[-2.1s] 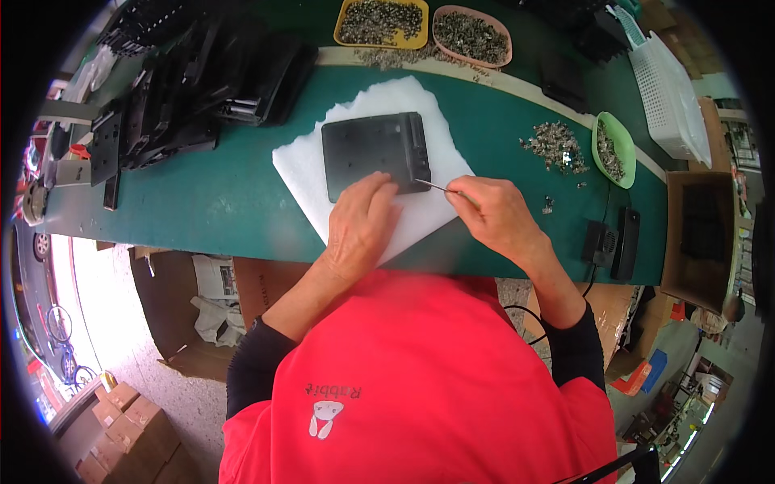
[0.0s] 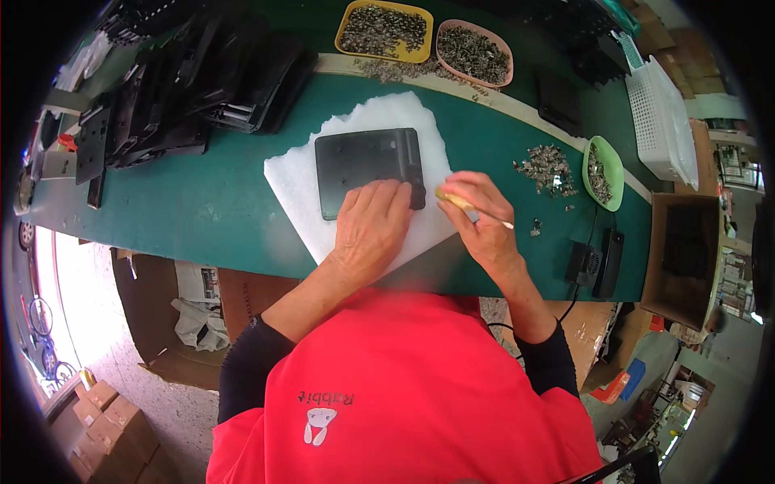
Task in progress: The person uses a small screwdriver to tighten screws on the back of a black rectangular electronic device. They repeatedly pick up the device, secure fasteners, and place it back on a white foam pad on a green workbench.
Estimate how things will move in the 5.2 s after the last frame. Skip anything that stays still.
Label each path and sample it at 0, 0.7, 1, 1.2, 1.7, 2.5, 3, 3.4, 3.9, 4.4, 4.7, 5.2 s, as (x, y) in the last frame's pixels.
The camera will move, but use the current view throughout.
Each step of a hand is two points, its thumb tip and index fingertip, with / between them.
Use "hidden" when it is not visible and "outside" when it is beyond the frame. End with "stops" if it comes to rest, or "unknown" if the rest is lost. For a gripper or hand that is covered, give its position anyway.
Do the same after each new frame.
small yellow-handled screwdriver: (466, 206) (422, 163) (431, 107) (460, 120) (424, 118) (432, 134) (469, 169) (486, 175) (577, 104) (543, 122) (561, 143) (590, 182)
black rectangular plastic panel: (368, 172) (366, 172) (368, 171) (370, 170) (368, 171) (363, 170) (392, 151) (452, 144) (567, 95) (558, 97) stops
black rectangular plastic panel: (92, 148) (92, 148) (92, 148) (92, 148) (92, 148) (92, 148) (92, 148) (92, 148) (92, 148) (92, 148) (92, 148) (99, 121)
left hand: (403, 213)/(407, 188) (397, 211)/(404, 192) (401, 207)/(404, 186) (406, 210)/(410, 175) (414, 208)/(408, 163) (407, 207)/(404, 162) (421, 174)/(417, 147) (423, 90)/(438, 84) (415, 148)/(421, 144) (283, 146)/(281, 136) (105, 134)/(87, 141) (107, 126)/(96, 119)
right hand: (447, 203)/(449, 188) (404, 164)/(414, 157) (405, 125)/(417, 124) (436, 113)/(440, 117) (400, 121)/(405, 114) (405, 137)/(411, 135) (449, 165)/(435, 163) (463, 168)/(458, 169) (584, 103)/(588, 91) (540, 117)/(544, 103) (558, 124)/(565, 112) (583, 170)/(583, 168)

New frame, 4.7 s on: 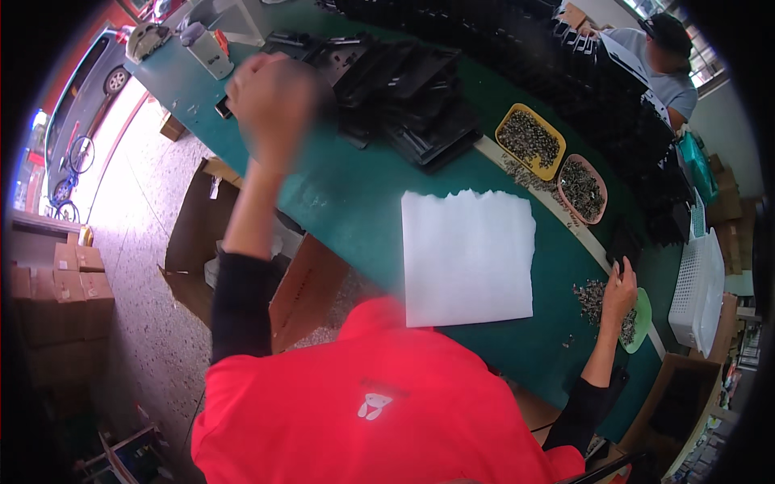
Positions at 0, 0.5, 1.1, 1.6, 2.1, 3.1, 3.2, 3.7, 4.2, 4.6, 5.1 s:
small yellow-handled screwdriver: (611, 281) (620, 319) (598, 295) (588, 283) (580, 277) (576, 272) (576, 271) (561, 297) (552, 303) (543, 297) (543, 263)
black rectangular plastic panel: (288, 46) (264, 49) (256, 43) (271, 59) (487, 270) (492, 268) (493, 268) (490, 267) (490, 267) (490, 267) (487, 273)
small metal clip: hidden hidden hidden hidden hidden hidden hidden (545, 275) (525, 277) (516, 292) (524, 258)
left hand: (301, 70)/(281, 60) (270, 60)/(261, 46) (265, 52)/(255, 43) (228, 48)/(299, 27) (470, 242)/(483, 247) (491, 267)/(497, 256) (499, 273)/(506, 262) (532, 281)/(526, 285) (525, 278)/(523, 285) (516, 293)/(507, 297) (493, 269)/(509, 241)
right hand: (615, 265)/(624, 257) (619, 308)/(620, 307) (592, 290)/(596, 286) (582, 280)/(581, 281) (572, 276)/(576, 273) (569, 273)/(572, 270) (570, 270)/(573, 268) (549, 286)/(549, 277) (531, 291)/(532, 280) (520, 293)/(520, 296) (529, 257)/(529, 263)

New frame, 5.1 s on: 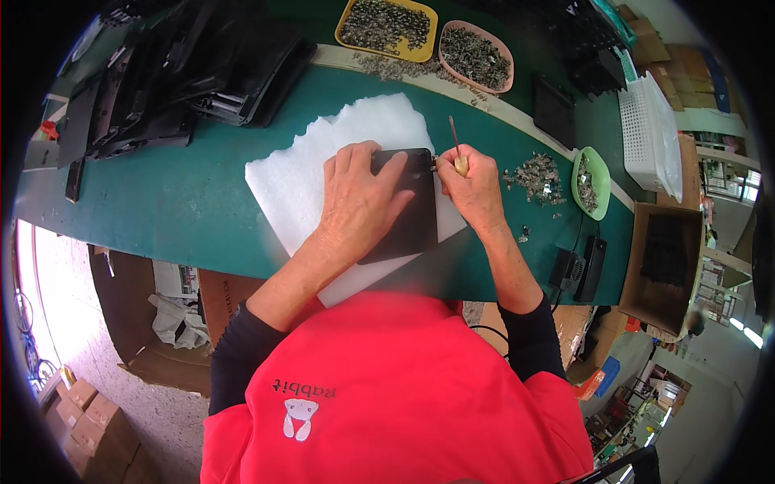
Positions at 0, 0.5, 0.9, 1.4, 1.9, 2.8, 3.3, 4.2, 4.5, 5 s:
small yellow-handled screwdriver: (460, 161) (448, 164) (452, 159) (451, 154) (449, 154) (422, 180) (417, 177) (422, 176) stops
black rectangular plastic panel: (392, 203) (395, 205) (396, 206) (396, 206) (397, 206) (398, 219) (399, 217) (403, 219) stops
left hand: (399, 195)/(403, 155) (406, 199)/(408, 157) (408, 201)/(407, 159) (402, 196)/(401, 157) (402, 196)/(399, 156) (396, 190)/(384, 158) (401, 191)/(387, 168) (400, 186)/(385, 165) (404, 189)/(386, 169) (398, 188)/(384, 159)
right hand: (439, 161)/(443, 167) (435, 163)/(442, 165) (431, 163)/(437, 166) (425, 156)/(431, 157) (427, 155)/(430, 159) (431, 197)/(424, 173) (437, 208)/(425, 172) (441, 201)/(428, 171) (436, 211)/(434, 190) (444, 198)/(433, 188)

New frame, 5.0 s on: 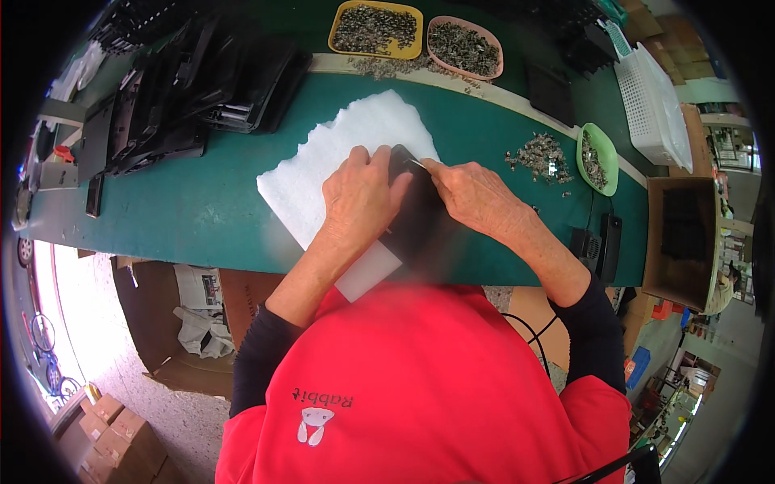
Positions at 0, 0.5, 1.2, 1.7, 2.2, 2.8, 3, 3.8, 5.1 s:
small yellow-handled screwdriver: (427, 168) (418, 162) (383, 159) (381, 158) (379, 153) (377, 146) (374, 149) (370, 149) (391, 143)
black rectangular plastic panel: (414, 211) (405, 184) stops
left hand: (403, 179)/(386, 153) (377, 171)/(361, 159) (380, 171)/(365, 153) (382, 171)/(367, 159) (382, 173)/(368, 156) (379, 168)/(368, 157) (378, 169)/(367, 157) (380, 170)/(369, 157) (377, 168)/(359, 145)
right hand: (448, 185)/(437, 176) (436, 181)/(417, 158) (409, 187)/(389, 151) (405, 185)/(389, 151) (406, 167)/(405, 168) (407, 151)/(393, 152) (406, 155)/(379, 146) (406, 163)/(386, 158) (400, 149)/(402, 146)

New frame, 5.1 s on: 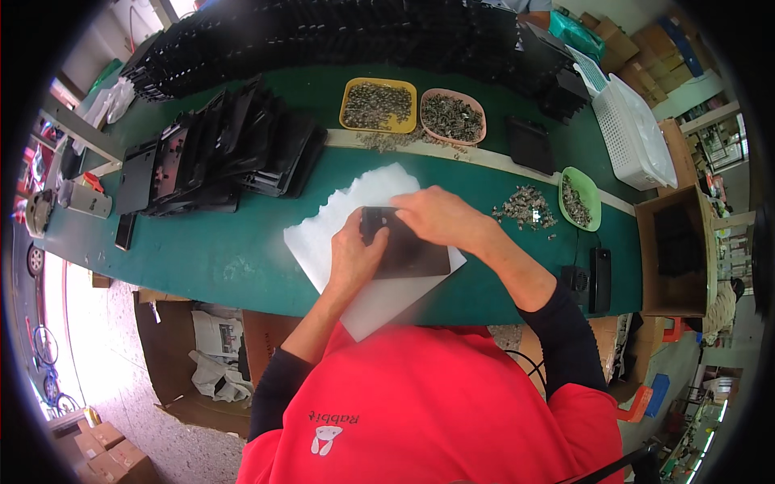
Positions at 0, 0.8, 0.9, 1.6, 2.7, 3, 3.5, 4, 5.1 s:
small yellow-handled screwdriver: (397, 208) (403, 150) (405, 151) (456, 208) (437, 220) (431, 225) (426, 224) (426, 207) (401, 224)
black rectangular plastic panel: (407, 243) (392, 252) (394, 251) (399, 250) (398, 253) (398, 254) (397, 253) (394, 253) (376, 257)
left hand: (386, 229)/(371, 210) (401, 225)/(398, 209) (405, 222)/(400, 204) (404, 217)/(406, 208) (408, 215)/(408, 212) (406, 216)/(405, 212) (408, 216)/(408, 213) (404, 217)/(404, 207) (377, 219)/(371, 215)
right hand: (405, 212)/(406, 210) (393, 151)/(397, 151) (394, 152)/(398, 151) (432, 212)/(429, 205) (434, 223)/(433, 222) (432, 227)/(432, 222) (432, 223)/(435, 221) (420, 232)/(424, 214) (425, 236)/(404, 217)

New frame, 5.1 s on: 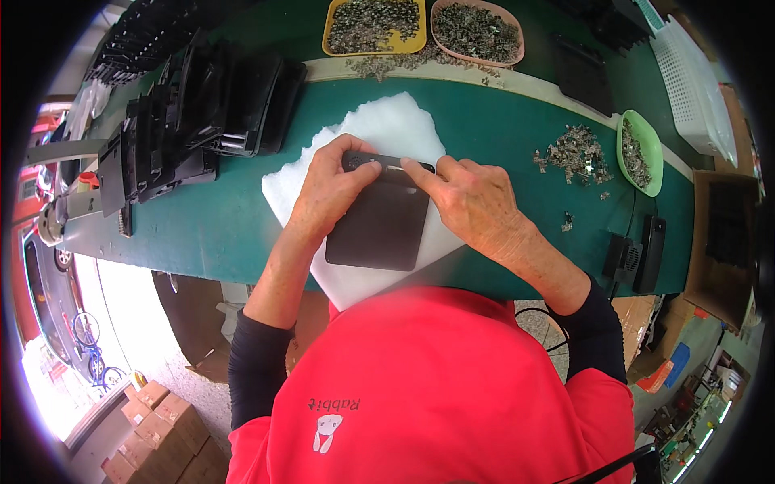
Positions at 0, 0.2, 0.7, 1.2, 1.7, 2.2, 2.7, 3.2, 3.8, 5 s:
small yellow-handled screwdriver: (409, 171) (409, 171) (402, 171) (423, 165) (410, 45) (430, 72) (453, 108) (453, 173) (468, 157) (418, 120)
black rectangular plastic panel: (380, 212) (380, 212) (385, 213) (384, 206) (394, 215) (397, 214) (390, 209) (389, 207) (395, 214) (401, 212)
left hand: (375, 168)/(371, 161) (375, 167)/(371, 160) (378, 170)/(372, 159) (378, 166)/(368, 155) (406, 175)/(391, 151) (404, 172)/(391, 151) (378, 54)/(381, 52) (381, 48)/(383, 46) (388, 136)/(396, 143) (383, 146)/(394, 147)
right hand: (441, 185)/(412, 163) (439, 184)/(411, 162) (434, 197)/(414, 167) (430, 169)/(423, 161) (416, 45)/(418, 45) (414, 38)/(414, 32) (430, 106)/(435, 103) (427, 184)/(435, 169) (437, 155)/(436, 152) (417, 119)/(415, 113)

